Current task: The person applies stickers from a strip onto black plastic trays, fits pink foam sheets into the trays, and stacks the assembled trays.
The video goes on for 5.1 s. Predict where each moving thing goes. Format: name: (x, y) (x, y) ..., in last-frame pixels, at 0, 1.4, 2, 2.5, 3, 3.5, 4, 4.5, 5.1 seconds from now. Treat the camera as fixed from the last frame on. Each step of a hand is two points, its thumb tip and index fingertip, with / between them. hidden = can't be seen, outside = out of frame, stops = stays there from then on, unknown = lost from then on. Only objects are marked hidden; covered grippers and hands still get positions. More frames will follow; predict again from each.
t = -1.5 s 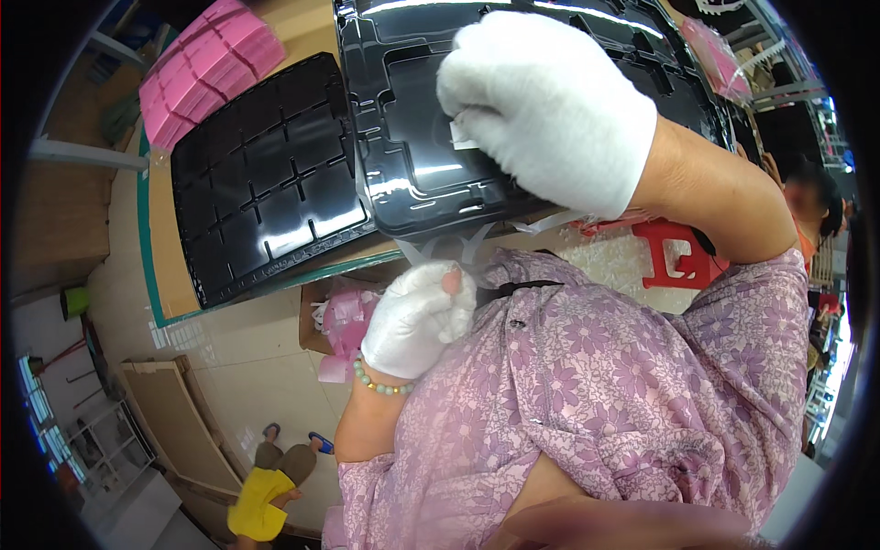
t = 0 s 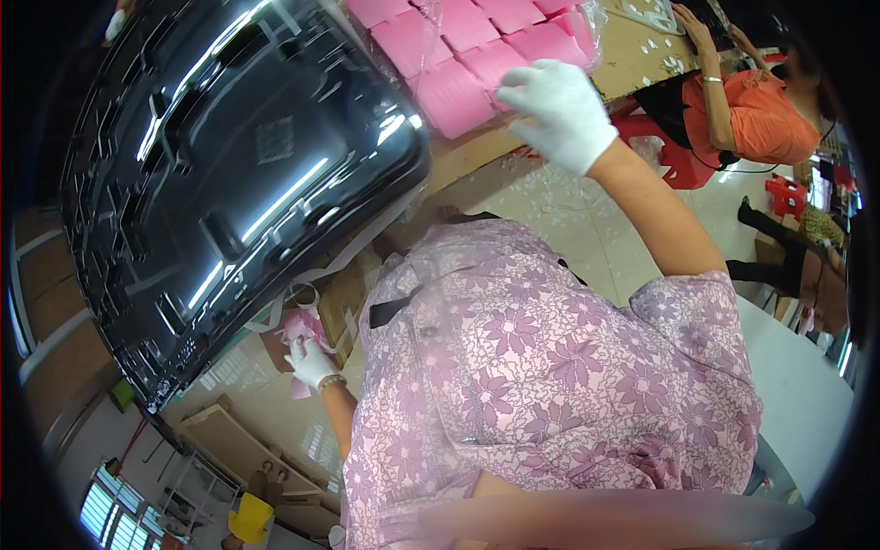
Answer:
pink foam sheet: (474, 34) (474, 61) (463, 46) (525, 100) (513, 99) (275, 96) (300, 43) (323, 33) (282, 61)
left hand: (319, 338)/(303, 339) (393, 150)/(456, 140) (428, 163)/(477, 160) (434, 105)/(476, 97) (488, 250)/(482, 218) (60, 274)/(69, 243) (119, 95)/(127, 83) (112, 118)/(109, 95) (87, 128)/(86, 125)
right hand: (521, 114)/(513, 96) (460, 114)/(466, 108) (454, 100)/(452, 90) (564, 234)/(572, 234) (632, 73)/(572, 42) unknown

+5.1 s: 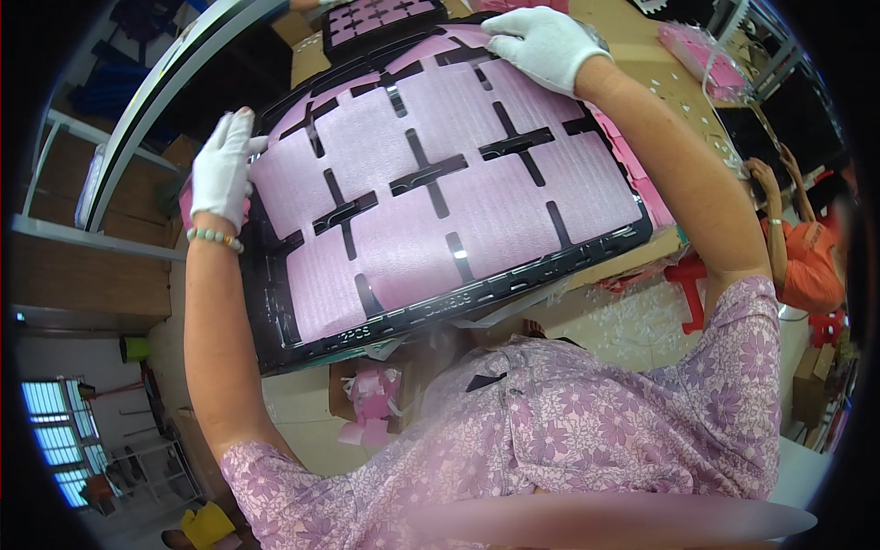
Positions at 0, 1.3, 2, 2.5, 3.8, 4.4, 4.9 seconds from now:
pink foam sheet: (419, 158) (416, 171) (416, 171) (416, 171) (379, 179) hidden hidden
black plastic tray: (424, 172) (424, 172) (424, 172) (424, 172) (373, 186) (173, 274) (281, 290)
left hand: (247, 114)/(239, 110) (237, 158)/(230, 138) (343, 193)/(300, 127) (319, 143)/(282, 103) (347, 356)/(331, 322) (172, 339)/(196, 357) (295, 344)/(267, 373)
right hand: (496, 43)/(493, 43) (537, 25)/(529, 11) (512, 63)/(492, 41) (486, 49)/(474, 30) (633, 232)/(582, 175) (748, 126)/(733, 90) (757, 114)/(749, 74)

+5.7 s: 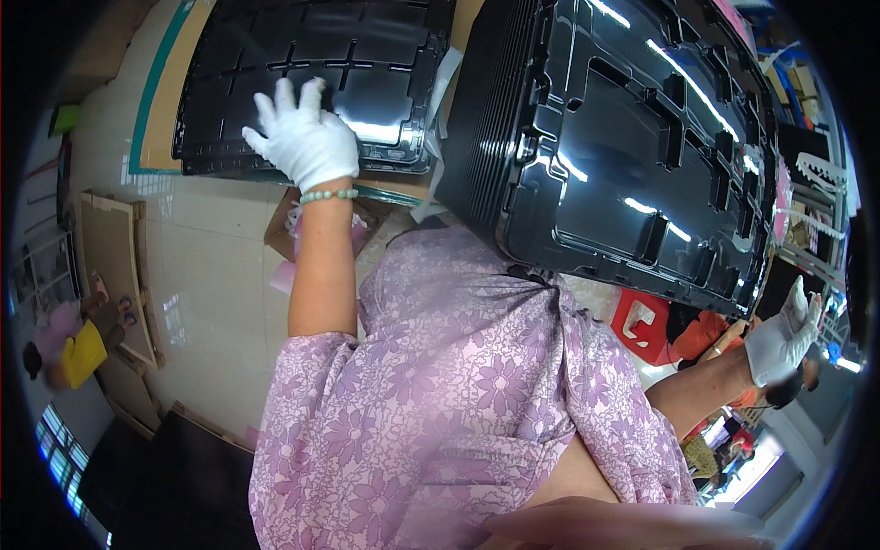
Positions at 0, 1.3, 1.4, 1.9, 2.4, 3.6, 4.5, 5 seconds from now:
black plastic tray: (319, 62) (317, 86) (317, 86) (317, 86) (317, 86) (330, 54) hidden hidden
white backing strip: (437, 131) (415, 215) (400, 259) hidden hidden hidden hidden hidden
left hand: (317, 108)/(321, 87) (371, 308)/(368, 309) (356, 337)/(353, 336) (396, 173)/(430, 182) (376, 139)/(388, 143) (391, 159)/(393, 133) unknown
right hand: (806, 326)/(810, 293) (817, 260)/(814, 228) (816, 262)/(813, 227) (801, 254)/(811, 232) (800, 255)/(808, 230) (795, 272)/(807, 251) (749, 39)/(721, 21) unknown

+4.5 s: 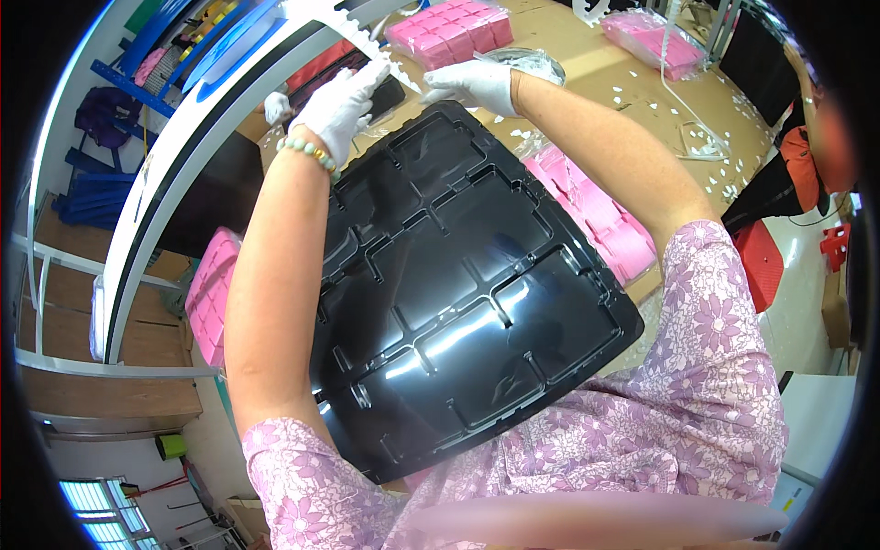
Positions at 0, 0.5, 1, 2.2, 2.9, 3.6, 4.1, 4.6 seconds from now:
white sticker strip: (374, 52) (340, 59) (307, 81) (277, 152) (252, 266) (250, 282) (256, 275) (241, 390)
small white sticker: hidden hidden hidden hidden (229, 215) (435, 120) hidden hidden
small white sticker: hidden hidden hidden hidden hidden hidden (293, 262) (270, 247)
left hand: (382, 63)/(368, 75) (303, 50)/(316, 45) (240, 65)/(262, 54) (148, 227)/(191, 186) (207, 267)/(249, 248) (196, 286)/(225, 256) (212, 273)/(234, 248) (201, 383)/(221, 358)
right hand: (423, 79)/(417, 87) (409, 68)/(388, 60) (350, 77)/(361, 86) (244, 119)/(233, 122) (228, 217)/(238, 186) (431, 113)/(438, 108) (277, 277)/(305, 253) (271, 257)/(266, 238)

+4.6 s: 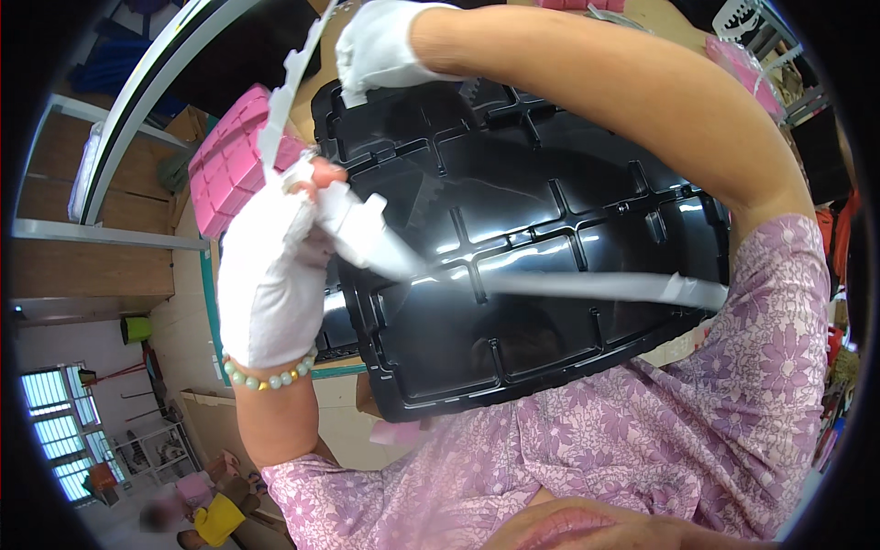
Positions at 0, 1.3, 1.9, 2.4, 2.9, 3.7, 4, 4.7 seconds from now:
white sticker strip: (344, 213) hidden (501, 144) (522, 87) (530, 60) (529, 306) (477, 124) (501, 84)
small white sticker: hidden (442, 349) (445, 430) (447, 482) stops
small white sticker: hidden hidden hidden hidden hidden (424, 337) (435, 317) (405, 322)
left hand: (287, 192)/(326, 167) (400, 82)/(431, 95) (422, 90)/(454, 107) (503, 132)/(512, 111) (486, 86)/(495, 76) (432, 43)/(473, 43) (425, 8)/(466, 12) (488, 46)/(532, 57)
right hand: (366, 101)/(360, 83) (460, 359)/(473, 344) (496, 409)/(481, 409) (513, 104)/(518, 107) (591, 170)/(561, 152) (441, 318)/(465, 317) (473, 291)/(458, 291) (565, 116)/(560, 109)

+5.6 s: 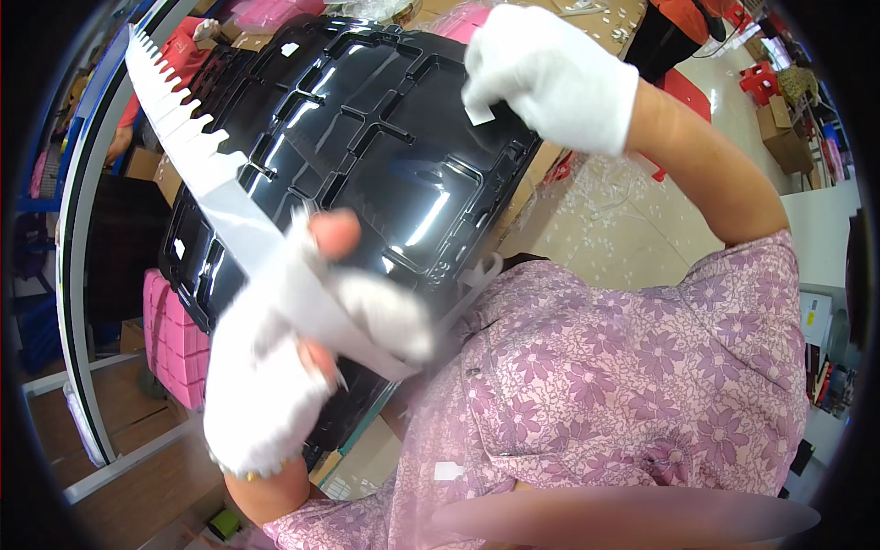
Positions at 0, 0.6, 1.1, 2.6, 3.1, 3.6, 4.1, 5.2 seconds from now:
white sticker strip: (241, 220) (164, 300) (141, 141) stops
small white sticker: (289, 49) (289, 49) (289, 49) (289, 49) (289, 49) (289, 49) (289, 49) (320, 43)
small white sticker: (478, 111) (497, 98) (489, 104) (489, 116) (489, 116) (486, 122) (486, 91) hidden
left hand: (320, 340)/(339, 214) (152, 355)/(158, 337) (127, 342)/(107, 313) (396, 183)/(409, 162) (387, 188)/(409, 167) (392, 187)/(414, 168) (373, 164)/(404, 141) (174, 326)/(159, 261)
right hand: (503, 94)/(482, 96) (516, 73)/(503, 80) (519, 84)/(495, 97) (501, 84)/(494, 83) (507, 98)/(508, 92) (514, 114)/(508, 122) (495, 67)/(495, 69) (313, 37)/(318, 33)

